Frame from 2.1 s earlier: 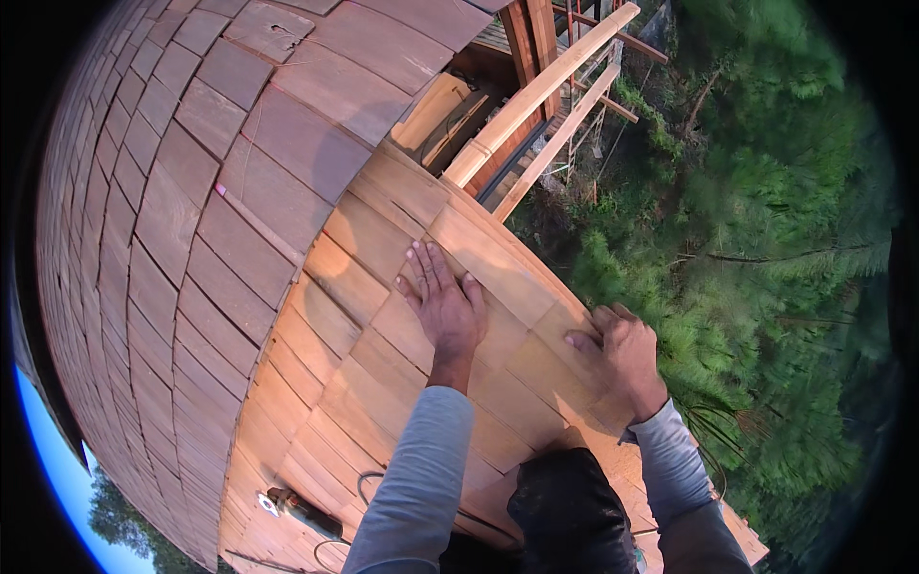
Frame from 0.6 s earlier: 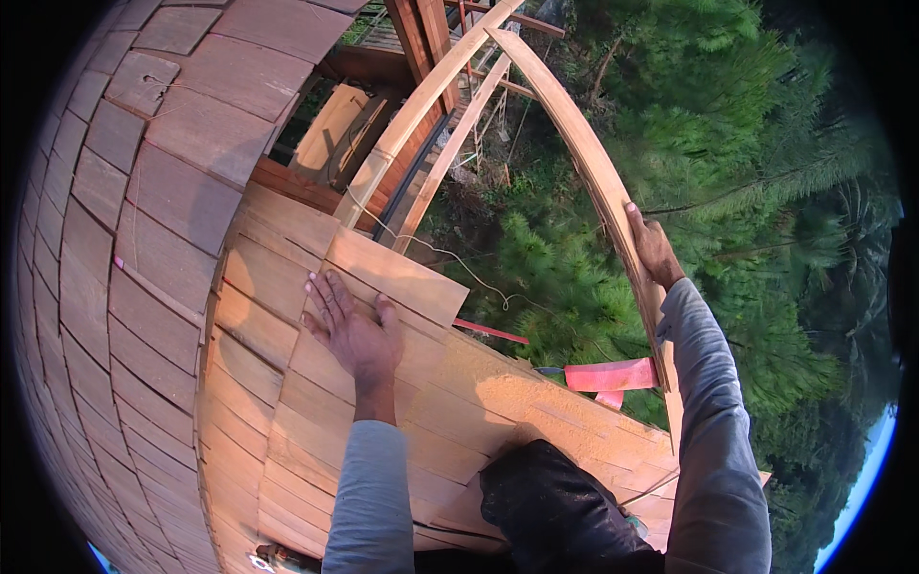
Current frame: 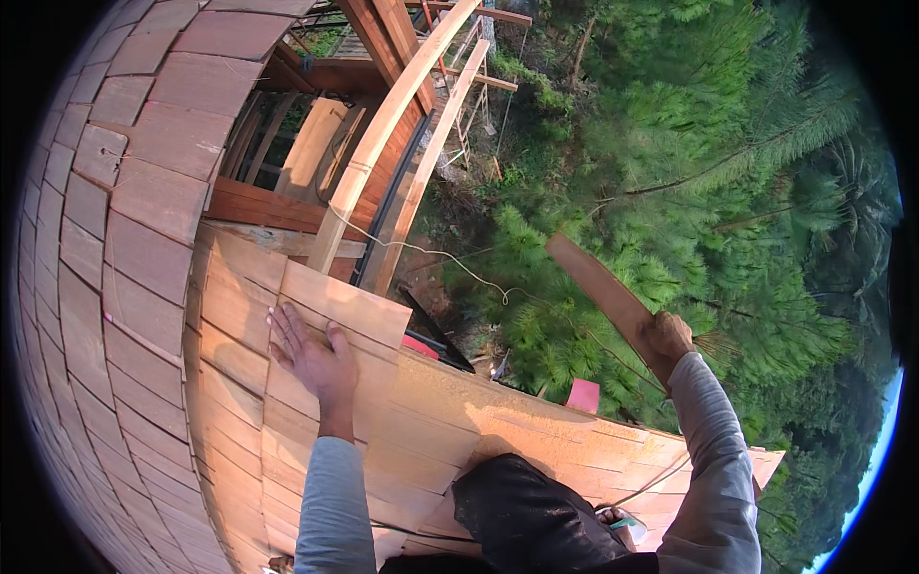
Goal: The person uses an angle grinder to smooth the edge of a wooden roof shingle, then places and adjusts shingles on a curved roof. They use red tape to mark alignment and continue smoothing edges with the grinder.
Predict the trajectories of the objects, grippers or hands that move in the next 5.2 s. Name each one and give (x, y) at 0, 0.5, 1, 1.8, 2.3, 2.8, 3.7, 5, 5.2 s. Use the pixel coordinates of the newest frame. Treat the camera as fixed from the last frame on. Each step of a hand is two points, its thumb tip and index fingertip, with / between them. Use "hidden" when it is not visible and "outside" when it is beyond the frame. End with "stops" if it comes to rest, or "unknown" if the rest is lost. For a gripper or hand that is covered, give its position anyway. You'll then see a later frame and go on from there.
tapered wooden shingle: (345, 303) (345, 303) (328, 291) (336, 288) (337, 286) (343, 276) (519, 117) (527, 328) (503, 288)
left hand: (329, 324)/(282, 303) (332, 323)/(287, 302) (351, 328)/(305, 303) (407, 355)/(383, 329) (406, 351)/(381, 332) (409, 352)/(385, 329) (409, 362)/(379, 333) (411, 379)/(363, 343) (389, 375)/(344, 346)
right hand: (641, 327)/(656, 323) (423, 335)/(430, 307) (356, 292)/(382, 290) (366, 278)/(390, 289) (364, 273)/(385, 278) (374, 266)/(389, 269) (583, 143)/(603, 168) (551, 357)/(561, 362) (538, 321)/(552, 297)

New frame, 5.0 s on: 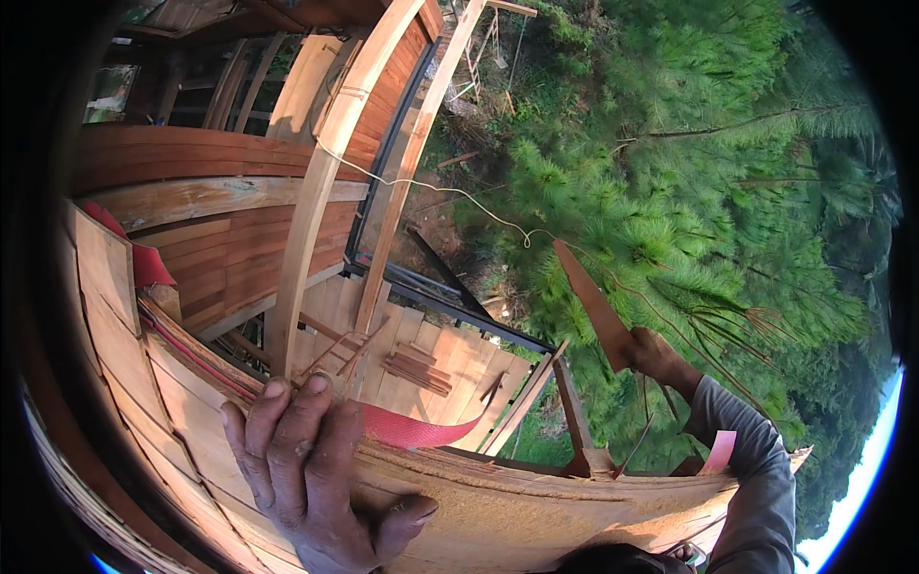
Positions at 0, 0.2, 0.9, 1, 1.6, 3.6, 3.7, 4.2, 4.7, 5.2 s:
tapered wooden shingle: (595, 304) (578, 250) hidden hidden hidden hidden hidden (625, 431) stops
long red tape strip: (409, 428) (409, 428) (392, 403) (396, 397) (394, 381) (395, 398) (433, 397) hidden hidden hidden
left hand: (461, 505)/(344, 408) (409, 502)/(299, 432) (386, 434)/(329, 378) (399, 429)/(341, 371) (293, 437)/(262, 382) (284, 418)/(269, 334) (282, 427)/(269, 355) (285, 421)/(274, 350) (301, 437)/(286, 368) (283, 427)/(270, 352)
right hand: (623, 345)/(632, 348) (625, 304)/(636, 265) (424, 434)/(440, 418) (437, 424)/(458, 410) (408, 382)/(456, 370) (403, 397)/(400, 368) (460, 401)/(460, 380) (705, 448)/(696, 406) (697, 455)/(708, 464) (704, 435)/(708, 449)

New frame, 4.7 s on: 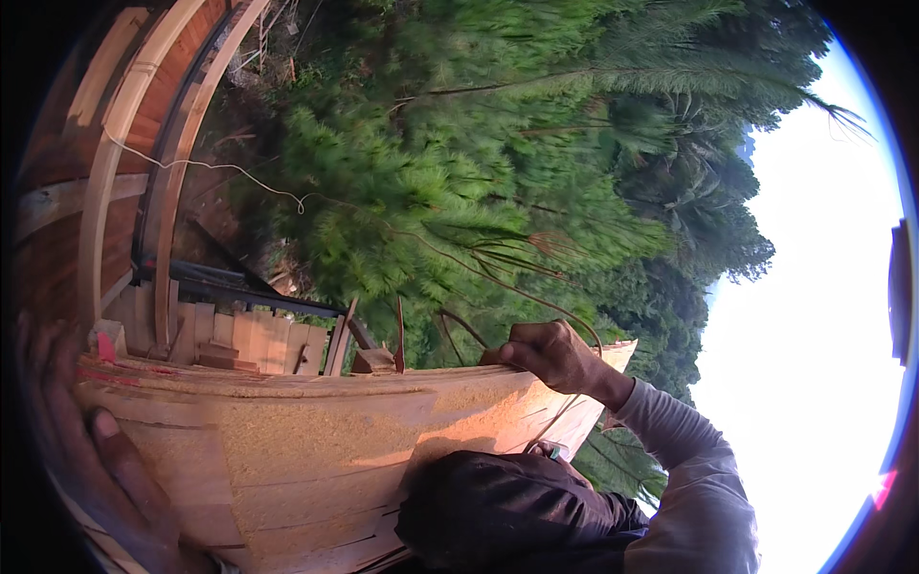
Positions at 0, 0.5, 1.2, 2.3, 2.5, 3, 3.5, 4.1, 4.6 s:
small red tape piece: (513, 355) (513, 357) (511, 351) (527, 346) (526, 344) (504, 60) hidden hidden hidden
left hand: (108, 412)/(81, 343) (94, 411)/(69, 334) (97, 405)/(68, 325) (96, 408)/(65, 333) (98, 397)/(68, 323) (121, 406)/(85, 335) (117, 410)/(83, 341) (144, 391)/(83, 312) unknown
right hand: (500, 352)/(517, 359) (502, 334)/(512, 347) (485, 320)/(499, 316) (532, 359)/(528, 355) (531, 365)/(522, 360) (552, 272)/(533, 225) (435, 357)/(396, 335) (410, 424)/(400, 309) (401, 440)/(379, 340)

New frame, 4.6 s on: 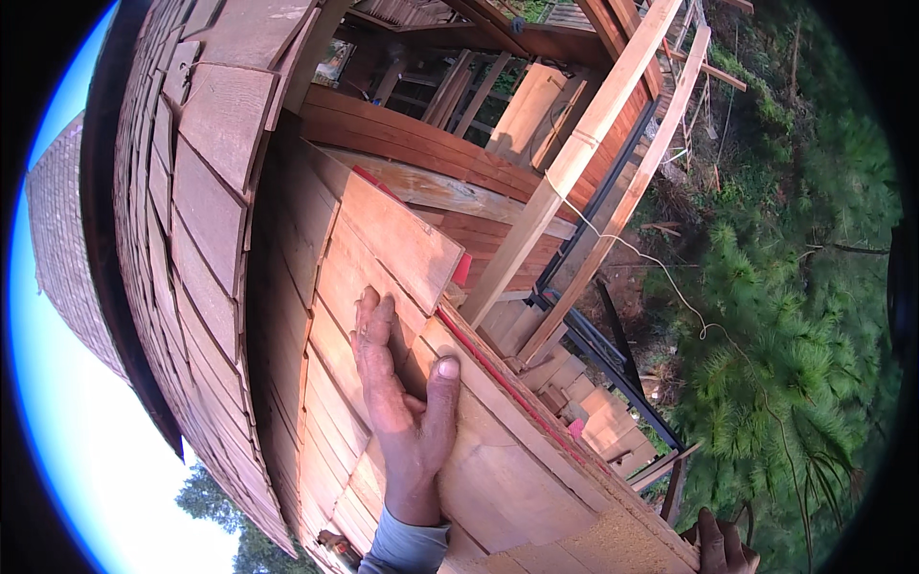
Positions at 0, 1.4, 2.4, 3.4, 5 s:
wide wooden shingle: (399, 241) (347, 243) (405, 239) (405, 239) (442, 150)
left hand: (449, 355)/(384, 300) (353, 326)/(330, 347) (426, 324)/(390, 272) (378, 355)/(295, 313) (413, 266)/(349, 238)

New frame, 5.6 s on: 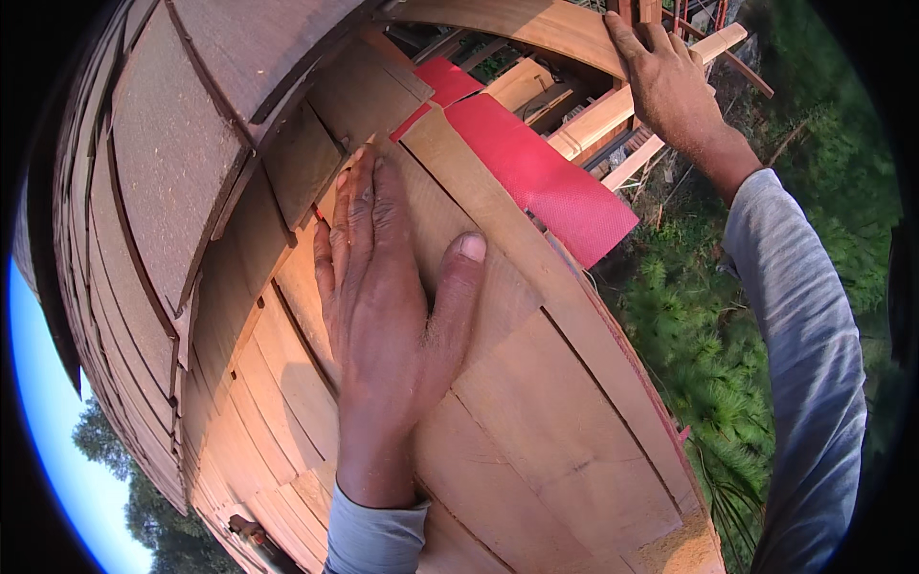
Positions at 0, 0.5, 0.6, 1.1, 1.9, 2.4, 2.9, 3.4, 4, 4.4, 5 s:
wide wooden shingle: (524, 24) (505, 8) (501, 38) (459, 120) (437, 137) (471, 105) (462, 128) (449, 126) (438, 124) (519, 38) (438, 93)
left hand: (467, 245)/(378, 165) (455, 264)/(371, 172) (446, 263)/(362, 177) (437, 268)/(362, 178) (446, 262)/(356, 176) (430, 274)/(346, 177) (442, 269)/(368, 174) (444, 282)/(373, 176) (456, 286)/(346, 195) (445, 287)/(354, 197) (456, 291)/(358, 195)
right hand: (644, 63)/(613, 6) (632, 42)/outside (604, 97)/(614, 34) (529, 236)/(553, 168) (501, 242)/(522, 180) (553, 203)/(568, 128) (528, 262)/(553, 185) (466, 270)/(478, 250) (514, 195)/(531, 183) (599, 83)/(617, 54) (507, 188)/(519, 111)

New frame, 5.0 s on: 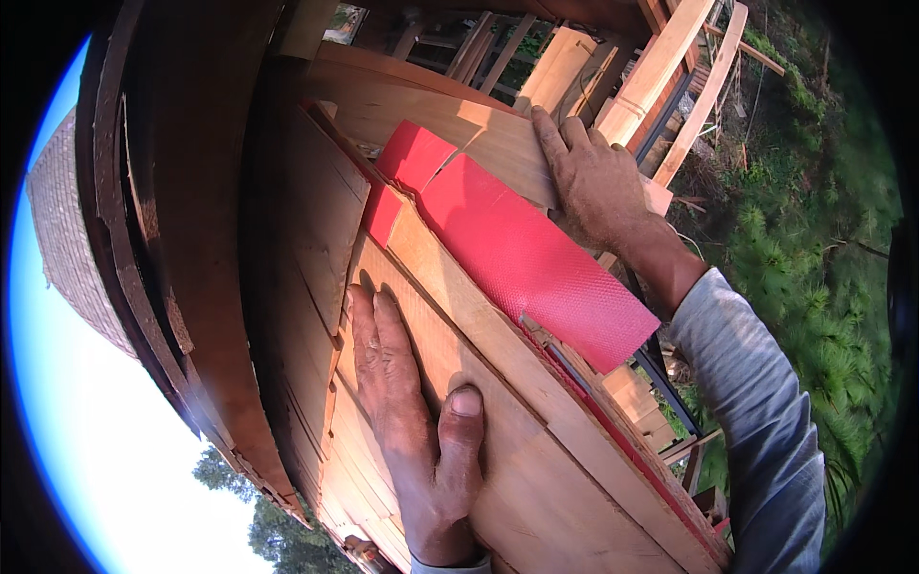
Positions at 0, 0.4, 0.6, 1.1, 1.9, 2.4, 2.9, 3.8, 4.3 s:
wide wooden shingle: (452, 126) (462, 122) (373, 132) hidden hidden (619, 310) (619, 310) hidden hidden
left hand: (478, 390)/(379, 297) (478, 389)/(377, 297) (480, 381)/(380, 292) (505, 343)/(407, 274) (492, 343)/(396, 271) (439, 332)/(377, 265) (458, 321)/(388, 260) (610, 563)/(523, 515) (618, 548)/(529, 514)
right hand: (563, 202)/(547, 114) (562, 203)/(553, 120) (523, 246)/(528, 184) (557, 98)/(572, 125) outside/(808, 496) outside outside outside/(786, 542) outside/(795, 532)

